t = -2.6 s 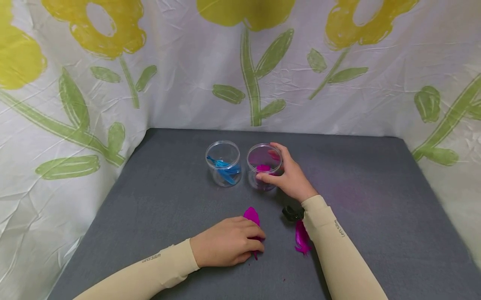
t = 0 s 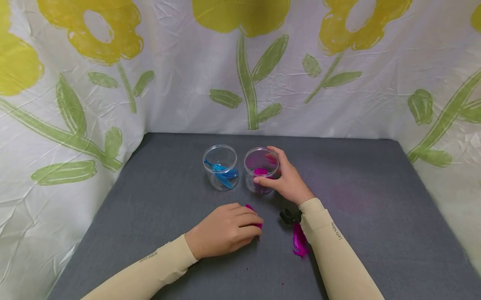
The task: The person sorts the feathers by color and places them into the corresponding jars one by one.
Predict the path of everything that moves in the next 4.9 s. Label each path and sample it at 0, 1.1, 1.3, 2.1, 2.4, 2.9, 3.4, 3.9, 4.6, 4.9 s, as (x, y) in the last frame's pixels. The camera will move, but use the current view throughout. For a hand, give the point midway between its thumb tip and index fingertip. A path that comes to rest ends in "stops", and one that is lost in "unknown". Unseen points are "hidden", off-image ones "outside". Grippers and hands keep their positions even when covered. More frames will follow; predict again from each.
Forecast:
magenta feather: (253, 212) (261, 169) (261, 169) (261, 169) (261, 168) (261, 168) (262, 171) (262, 171) hidden hidden
left hand: (254, 233) (251, 172) (251, 168) (253, 167) (256, 165) (256, 162) (256, 162) (253, 164) (256, 175) (268, 191)

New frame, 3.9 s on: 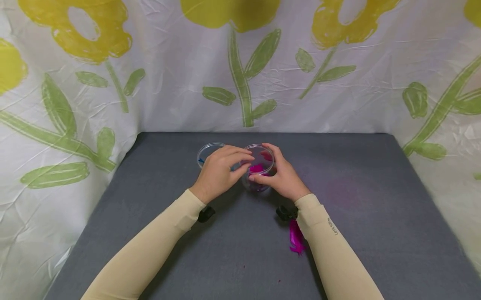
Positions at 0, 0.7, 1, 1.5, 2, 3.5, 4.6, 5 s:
left hand: (248, 162) (250, 173) (262, 189) (283, 227) (296, 247) (298, 252) (294, 253) (289, 256)

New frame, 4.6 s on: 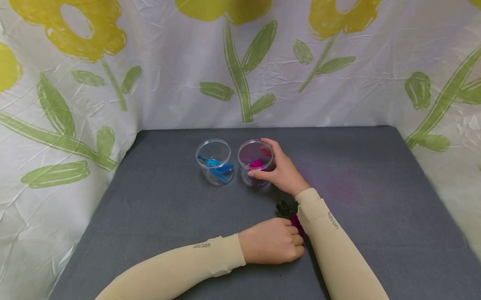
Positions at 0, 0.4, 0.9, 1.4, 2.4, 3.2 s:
magenta feather: (297, 225) (292, 229) (281, 226) (261, 220) (244, 156) (250, 152)
left hand: (294, 248) (288, 251) (273, 239) (254, 216) (229, 149) (239, 145)

